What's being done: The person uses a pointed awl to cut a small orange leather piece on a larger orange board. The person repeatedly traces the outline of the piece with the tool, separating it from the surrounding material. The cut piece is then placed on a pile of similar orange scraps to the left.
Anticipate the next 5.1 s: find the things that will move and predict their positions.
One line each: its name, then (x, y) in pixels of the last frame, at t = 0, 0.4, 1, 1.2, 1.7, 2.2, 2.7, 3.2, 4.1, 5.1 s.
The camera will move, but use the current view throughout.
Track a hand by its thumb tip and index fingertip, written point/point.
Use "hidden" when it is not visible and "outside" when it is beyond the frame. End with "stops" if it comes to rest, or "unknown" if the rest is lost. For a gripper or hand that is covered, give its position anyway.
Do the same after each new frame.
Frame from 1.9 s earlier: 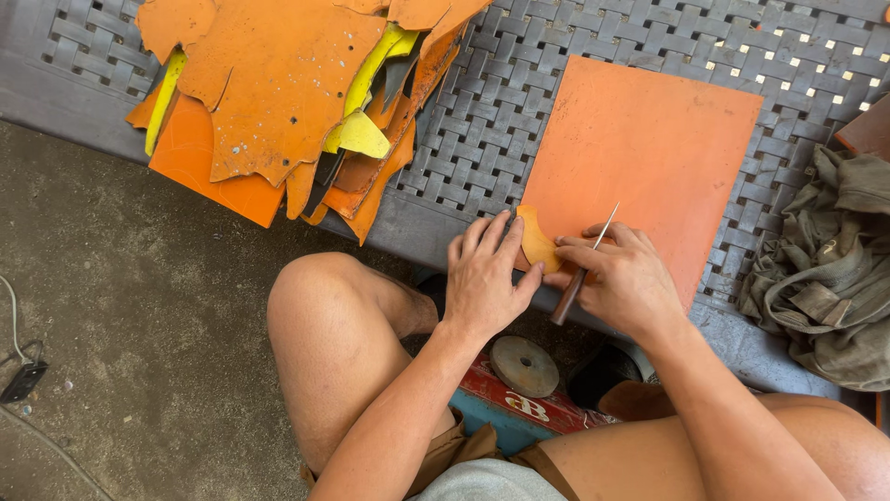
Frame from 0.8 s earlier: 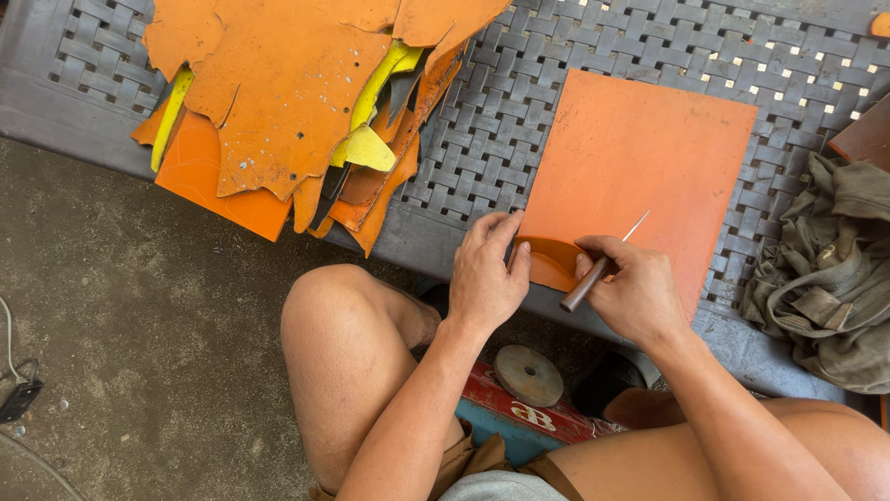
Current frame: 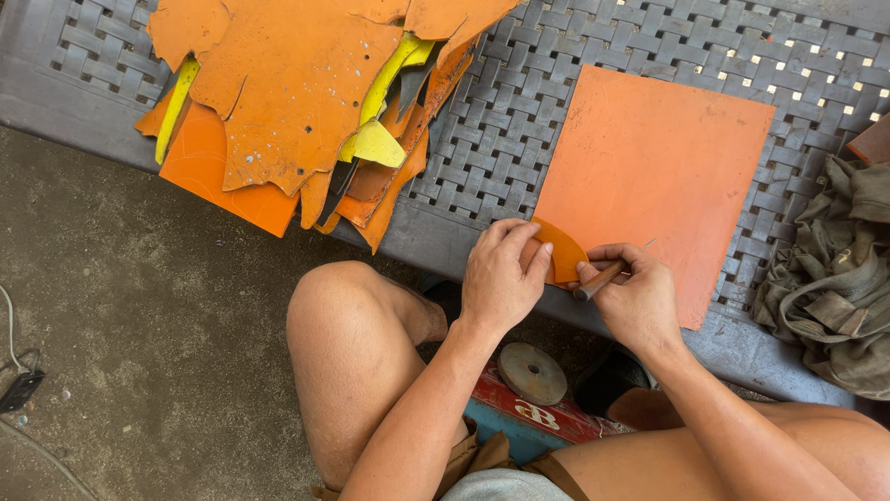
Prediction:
awl with brown wooden handle: (612, 270) (599, 276) (596, 278) (595, 276) (598, 278) (595, 279) (638, 194) (617, 199) (631, 341) (634, 327)
small curved orange template piece: (559, 252) (556, 252) (554, 249) (555, 249) (556, 250) (555, 250) (549, 243) (550, 235) (548, 223) hidden
left hand: (548, 248)/(534, 224) (557, 274)/(544, 228) (560, 271)/(540, 231) (561, 268)/(539, 230) (546, 262)/(543, 232) (553, 269)/(544, 229) (547, 275)/(548, 249) (547, 276)/(549, 247) (557, 252)/(549, 263) (564, 269)/(563, 269)
right hand: (579, 263)/(587, 263) (570, 292)/(574, 254) (569, 290)/(569, 253) (569, 288)/(570, 253) (570, 292)/(572, 263) (569, 293)/(572, 265) (617, 176)/(590, 192) (587, 185)/(570, 206) (613, 308)/(591, 305) (609, 293)/(606, 301)

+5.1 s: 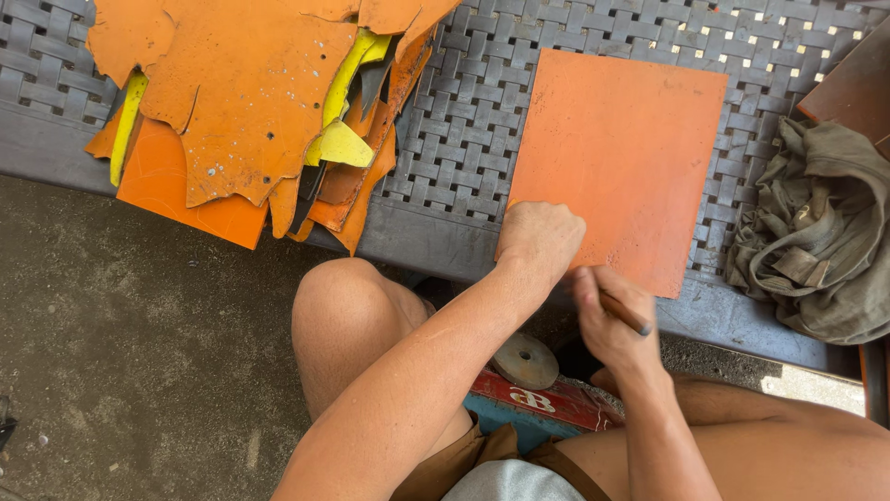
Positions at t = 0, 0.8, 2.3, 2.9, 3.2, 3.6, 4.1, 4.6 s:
awl with brown wooden handle: (609, 302) (513, 204) (494, 159) (658, 165) (659, 272) (686, 257) (657, 266) (608, 273)
small curved orange template piece: hidden (532, 246) (527, 237) (520, 220) (511, 241) (491, 231) (555, 241) (564, 237)
left hand: (538, 253)/(537, 253) (579, 269)/(567, 264) (568, 274)/(550, 253) (559, 275)/(549, 265) (537, 275)/(500, 241) (496, 245)/(472, 221) (529, 255)/(542, 214) (566, 264)/(554, 226)
right hand: (583, 271)/(581, 280) (485, 220)/(511, 236) (467, 172)/(499, 190) (612, 153)/(610, 152) (627, 266)/(660, 252) (645, 249)/(676, 241) (631, 249)/(629, 233) (574, 285)/(577, 251)

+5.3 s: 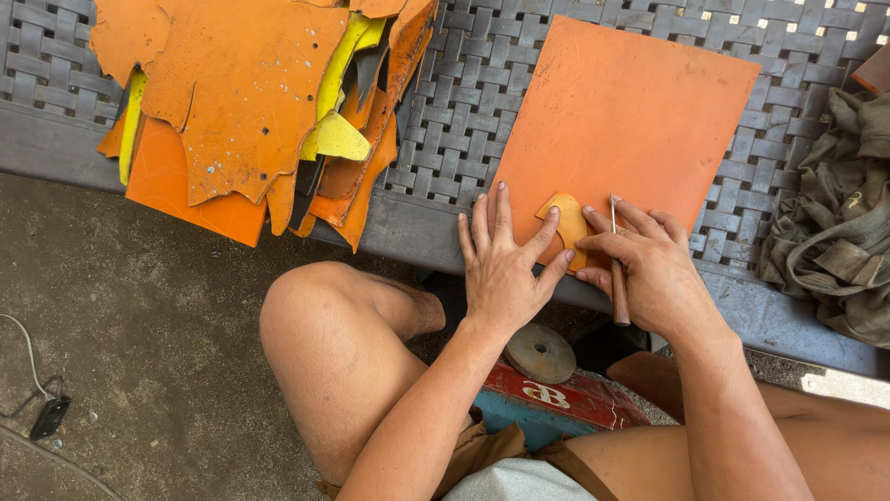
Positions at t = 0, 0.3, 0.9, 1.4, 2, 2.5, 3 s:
awl with brown wooden handle: (617, 267) (617, 267) (616, 268) (618, 269) (689, 199) (633, 162) (641, 258)
left hand: (571, 257)/(559, 219) (570, 258)/(557, 219) (562, 254)/(556, 219) (565, 255)/(559, 218) (551, 266)/(563, 228) stops
right hand: (580, 279)/(583, 246) (579, 278)/(584, 247) (576, 283)/(583, 248) (577, 284)/(587, 251) (652, 170)/(620, 183) (591, 146)/(588, 182) (608, 219)/(608, 245)

